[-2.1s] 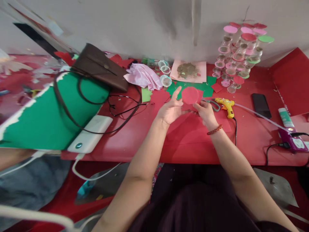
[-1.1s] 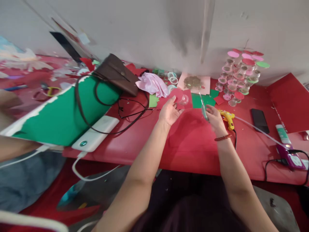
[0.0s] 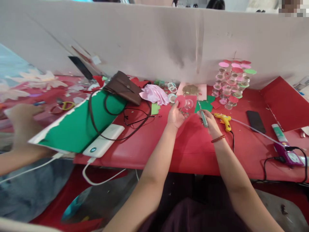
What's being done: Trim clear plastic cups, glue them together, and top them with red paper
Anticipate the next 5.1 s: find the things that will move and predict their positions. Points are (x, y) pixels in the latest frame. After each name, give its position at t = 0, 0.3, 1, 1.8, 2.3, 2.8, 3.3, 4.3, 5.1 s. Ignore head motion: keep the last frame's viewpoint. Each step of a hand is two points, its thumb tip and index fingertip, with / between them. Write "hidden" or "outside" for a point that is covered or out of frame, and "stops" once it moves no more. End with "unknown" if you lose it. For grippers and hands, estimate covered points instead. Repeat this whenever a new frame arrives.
clear plastic cup with round red paper top: (182, 103) (179, 102) (177, 101) (179, 103) (189, 109) (191, 108) (185, 106) (185, 118) hidden
clear plastic cup: (189, 104) (186, 103) (185, 102) (188, 105) (196, 113) (198, 112) (196, 114) (200, 112) (193, 114)
small red paper square: (192, 103) (189, 102) (189, 101) (191, 104) (200, 114) (200, 113) (199, 113) (200, 113) (197, 113)
grey-handled scissors: (202, 114) (200, 116) (200, 115) (201, 122) (203, 128) stops
left hand: (178, 100)/(182, 102) (175, 99)/(179, 102) (171, 98)/(179, 100) (174, 101)/(181, 104) (186, 106)/(192, 109) (190, 106)/(189, 102) (183, 103)/(185, 106) (187, 113)/(180, 116) (191, 110)/(192, 105)
right hand: (196, 112)/(198, 113) (193, 114)/(196, 117) (195, 112)/(195, 114) (203, 124)/(204, 121) (199, 109)/(199, 113) unknown

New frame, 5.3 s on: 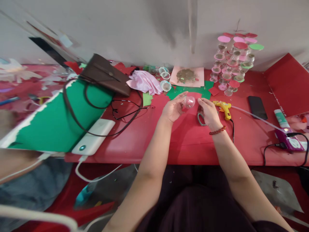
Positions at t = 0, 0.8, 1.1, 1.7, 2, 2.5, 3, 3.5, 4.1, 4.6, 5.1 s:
clear plastic cup: (189, 102) (185, 102) (190, 101) (192, 102) (191, 103) (188, 103) (185, 102) (188, 102) (187, 101) (186, 97) (183, 97)
small red paper square: (194, 101) (193, 102) (195, 101) (195, 101) (195, 102) (193, 103) (194, 102) (193, 103) (190, 92) stops
yellow hot glue gun: (224, 107) (224, 107) (224, 107) (224, 107) (224, 107) (224, 107) (224, 107) (224, 107) (223, 107) (226, 99) (209, 97)
left hand: (185, 97)/(187, 92) (182, 98)/(189, 95) (185, 97)/(188, 93) (177, 91)/(179, 98) (182, 93)/(183, 93) (184, 97)/(189, 97) (183, 96)/(188, 97) (185, 96)/(188, 98) (185, 95)/(184, 97) (182, 93)/(183, 95) (181, 92)/(179, 94)
right hand: (196, 97)/(198, 103) (194, 97)/(195, 104) (196, 97)/(198, 102) (194, 102)/(199, 105) (194, 101)/(199, 105) (193, 99)/(197, 104) (192, 98)/(196, 105) (197, 95)/(198, 103) (221, 112)/(226, 112) (220, 105)/(221, 108) (202, 104)/(203, 106)

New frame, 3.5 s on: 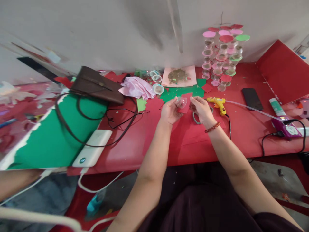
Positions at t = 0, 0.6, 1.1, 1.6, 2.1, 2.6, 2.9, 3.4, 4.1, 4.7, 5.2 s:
clear plastic cup: (182, 102) (180, 101) (179, 98) (175, 97) stops
small red paper square: (186, 102) (181, 92) stops
yellow hot glue gun: (219, 103) (217, 103) (218, 94) (198, 95) (199, 99) (202, 98) (203, 97) (203, 97) (202, 98) (201, 98) (200, 99)
left hand: (177, 97)/(180, 98) (178, 96)/(177, 97) (174, 94)/(175, 95) (173, 93)/(172, 95) (173, 93)/(172, 95) (171, 95)/(173, 97) (172, 96)/(174, 97) (172, 96)/(174, 97) (172, 96)/(173, 97) (173, 94)/(173, 97) (173, 92)/(172, 96)
right hand: (188, 95)/(191, 102) (216, 108)/(221, 107) (214, 101)/(215, 104) (193, 103)/(196, 105) (194, 102)/(197, 109) (196, 99)/(200, 108) (196, 99)/(201, 108) (195, 100)/(201, 109) (195, 100)/(201, 110) (194, 101)/(200, 109) (193, 102)/(201, 111)

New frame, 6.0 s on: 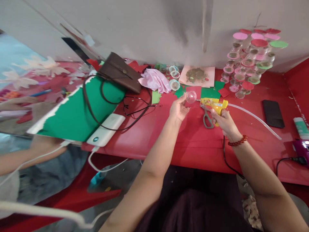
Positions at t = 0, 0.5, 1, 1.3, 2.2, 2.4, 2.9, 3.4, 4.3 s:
clear plastic cup: (191, 97) (193, 98) (195, 100) (196, 101) (193, 99) (195, 100) (198, 103) (200, 104) (201, 104)
small red paper square: (196, 92) (196, 92) (196, 92) (196, 92) (196, 92) (196, 92) (196, 92) (203, 102) (205, 104)
yellow hot glue gun: (216, 105) (218, 105) (221, 103) (221, 103) (228, 100) (234, 101) (236, 109) stops
left hand: (187, 92)/(185, 94) (189, 93)/(187, 95) (192, 95)/(190, 95) (194, 96)/(191, 96) (192, 94)/(189, 95) (193, 94)/(190, 95) (199, 98)/(194, 98) (201, 101)/(197, 98) (202, 101)/(197, 99)
right hand: (208, 108)/(213, 117) (210, 106)/(214, 115) (211, 105)/(216, 113) (212, 105)/(217, 113) (220, 100)/(222, 108) (226, 103)/(230, 107) (235, 107)/(239, 111) (205, 105)/(210, 107) (209, 106)/(211, 107)

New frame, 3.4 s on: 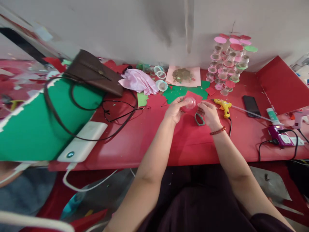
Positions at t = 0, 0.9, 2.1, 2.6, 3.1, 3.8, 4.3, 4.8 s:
clear plastic cup: (190, 103) (191, 103) (187, 101) (190, 119) (190, 122) stops
small red paper square: (194, 101) (197, 102) (191, 100) (191, 122) stops
left hand: (191, 100)/(186, 98) (192, 100)/(187, 99) (187, 97)/(183, 97) (193, 117)/(190, 114) (192, 120)/(193, 116) (190, 121)/(193, 120) (188, 111)/(188, 113) (171, 97)/(170, 93)
right hand: (195, 103)/(200, 105) (198, 104)/(200, 106) (199, 115)/(201, 110) (202, 114)/(205, 110) (203, 114)/(205, 110) (203, 114)/(205, 109) (203, 112)/(206, 109) (205, 104)/(205, 103)

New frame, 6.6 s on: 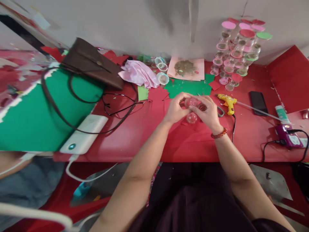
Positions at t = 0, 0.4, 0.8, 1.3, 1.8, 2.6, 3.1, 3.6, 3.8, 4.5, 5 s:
clear plastic cup with round red paper top: (192, 102) (192, 103) (185, 99) (177, 95) (174, 99) (176, 101) (174, 99) (173, 97) (176, 94) (180, 94) (180, 94)
yellow hot glue gun: (229, 102) (229, 102) (229, 102) (229, 102) (229, 102) (228, 100) (224, 92) (225, 83) (218, 89) (209, 96) (207, 97)
left hand: (196, 108)/(190, 100) (197, 110)/(192, 100) (187, 97)/(188, 94) (172, 87)/(179, 85) (170, 86)/(180, 92) (178, 90)/(181, 93) (174, 88)/(177, 91) (171, 91)/(176, 88) (172, 88)/(177, 86) (176, 90)/(178, 82) (176, 90)/(178, 82)
right hand: (190, 107)/(190, 97) (202, 93)/(201, 103) (201, 96)/(201, 102) (198, 98)/(200, 104) (200, 99)/(200, 107) (227, 105)/(231, 107) (221, 100)/(225, 96) (213, 92)/(215, 90) (209, 96)/(209, 97) (208, 99)/(204, 109) (206, 100)/(204, 111)

